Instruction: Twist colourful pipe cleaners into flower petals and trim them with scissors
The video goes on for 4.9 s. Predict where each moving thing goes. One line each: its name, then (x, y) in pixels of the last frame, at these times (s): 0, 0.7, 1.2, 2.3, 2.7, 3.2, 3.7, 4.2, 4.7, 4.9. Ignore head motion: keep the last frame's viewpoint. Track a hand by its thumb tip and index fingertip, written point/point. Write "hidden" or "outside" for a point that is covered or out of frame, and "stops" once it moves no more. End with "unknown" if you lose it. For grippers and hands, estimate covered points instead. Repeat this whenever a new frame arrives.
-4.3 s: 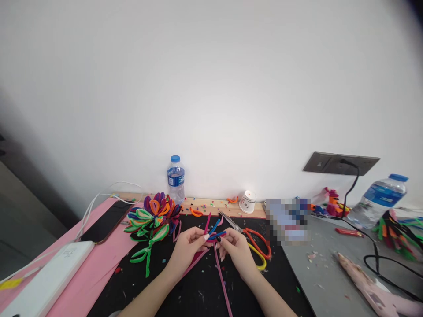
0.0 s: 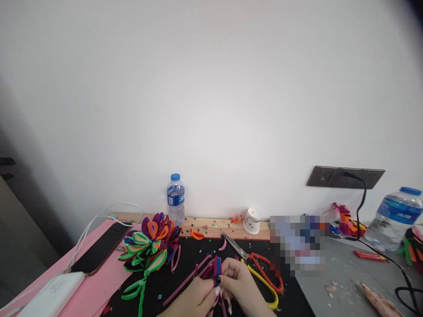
blue, purple and magenta pipe cleaner petal: (217, 276) (219, 287) (222, 274) (221, 269) (220, 269) (219, 268) (218, 269) stops
left hand: (223, 286)/(220, 312) (218, 301)/outside (220, 284)/(220, 287) (214, 274)/(219, 281) (217, 280)/(223, 283) (212, 276)/(220, 279) (212, 275)/(220, 268) (213, 270)/(221, 266) (215, 276)/(215, 297) (216, 277)/(216, 298)
right hand: (216, 278)/(222, 278) (219, 269)/(220, 273) (227, 258)/(230, 266) (227, 257)/(231, 267) (227, 258)/(229, 268) (226, 259)/(229, 269) (226, 260)/(230, 270) (224, 261)/(226, 271) (219, 268)/(222, 271) (216, 274)/(222, 277)

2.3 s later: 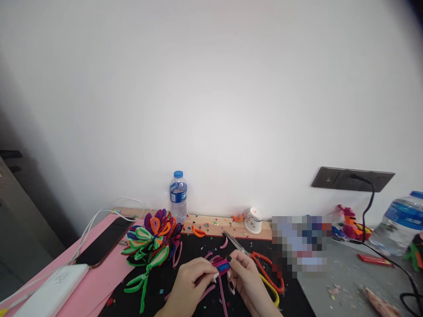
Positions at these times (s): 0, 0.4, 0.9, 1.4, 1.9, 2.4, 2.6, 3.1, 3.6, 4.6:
blue, purple and magenta pipe cleaner petal: (222, 267) (221, 267) (220, 266) (220, 267) (219, 270) (217, 269) (218, 269) (218, 271) (217, 271) (218, 281)
left hand: (216, 272)/(220, 280) (218, 278)/(224, 281) (213, 274)/(221, 277) (213, 273)/(222, 266) (214, 268)/(222, 265) (216, 274)/(216, 295) (217, 275)/(217, 295) (222, 277)/(220, 290) (222, 279)/(220, 291) (225, 287)/(222, 303)
right hand: (229, 256)/(232, 266) (229, 256)/(231, 267) (228, 258)/(230, 268) (228, 258)/(231, 269) (225, 259)/(227, 270) (220, 266)/(223, 269) (217, 272)/(223, 276) (220, 269)/(229, 278) (222, 267)/(229, 277) (218, 268)/(217, 276)

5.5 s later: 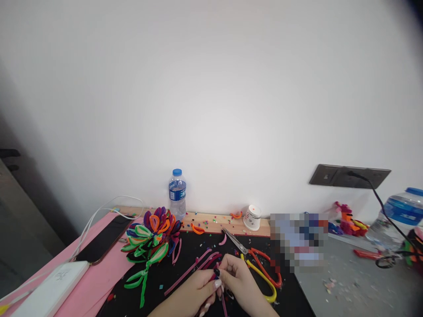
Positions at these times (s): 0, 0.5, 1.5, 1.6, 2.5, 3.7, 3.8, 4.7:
left hand: (222, 279)/(219, 293) (220, 274)/(214, 297) (220, 274)/(215, 295) (219, 275)/(216, 292) (216, 273)/(216, 290) (221, 272)/(217, 288) (220, 273)/(216, 284) (210, 277)/(214, 291)
right hand: (215, 270)/(222, 276) (217, 268)/(219, 281) (219, 263)/(224, 280) (218, 262)/(223, 281) (218, 263)/(221, 280) (219, 262)/(221, 277) (221, 263)/(220, 276) (218, 266)/(225, 276)

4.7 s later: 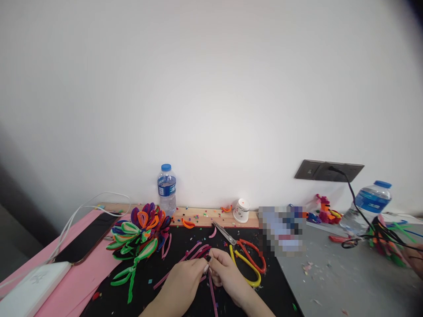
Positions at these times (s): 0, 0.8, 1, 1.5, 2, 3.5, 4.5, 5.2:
blue, purple and magenta pipe cleaner petal: (206, 262) (201, 253) (198, 248) (196, 245) (193, 243) (190, 248) (184, 269) (191, 245)
scissors with red and yellow handles: (241, 249) (241, 249) (241, 249) (241, 248) (226, 258) (218, 267) (222, 275) (223, 262)
left hand: (199, 269)/(203, 282) (205, 251)/(206, 265) (200, 246)/(204, 256) (196, 244)/(198, 255) (193, 243)/(198, 253) (189, 247)/(196, 246) (193, 255)/(189, 269) (192, 237)/(196, 243)
right hand: (207, 258)/(213, 267) (220, 241)/(224, 254) (239, 242)/(240, 244) (251, 258)/(249, 257) (225, 266)/(229, 263) (220, 271)/(225, 275) (223, 284)/(231, 279) (222, 266)/(232, 269)

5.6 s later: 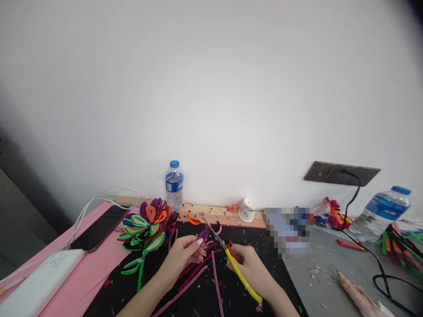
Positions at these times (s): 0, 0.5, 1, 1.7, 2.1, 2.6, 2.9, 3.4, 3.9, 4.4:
blue, purple and magenta pipe cleaner petal: (203, 237) (202, 235) (202, 235) (201, 242) (202, 243) (202, 243) (196, 249) (197, 244) (195, 234) (200, 241)
left hand: (204, 239)/(203, 251) (201, 234)/(198, 249) (199, 234)/(198, 246) (207, 245)/(198, 251) (204, 243)/(202, 257) (204, 243)/(205, 255) (199, 237)/(204, 246) (200, 236)/(199, 244) (196, 232)/(196, 244) (201, 238)/(203, 246)

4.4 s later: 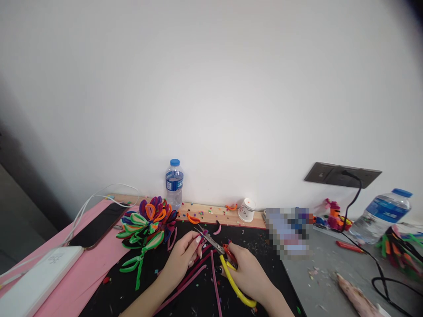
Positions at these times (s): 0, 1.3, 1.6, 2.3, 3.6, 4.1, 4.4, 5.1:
blue, purple and magenta pipe cleaner petal: (199, 240) (194, 256) (194, 255) (196, 240) (198, 245) (201, 242) (203, 242) (200, 238)

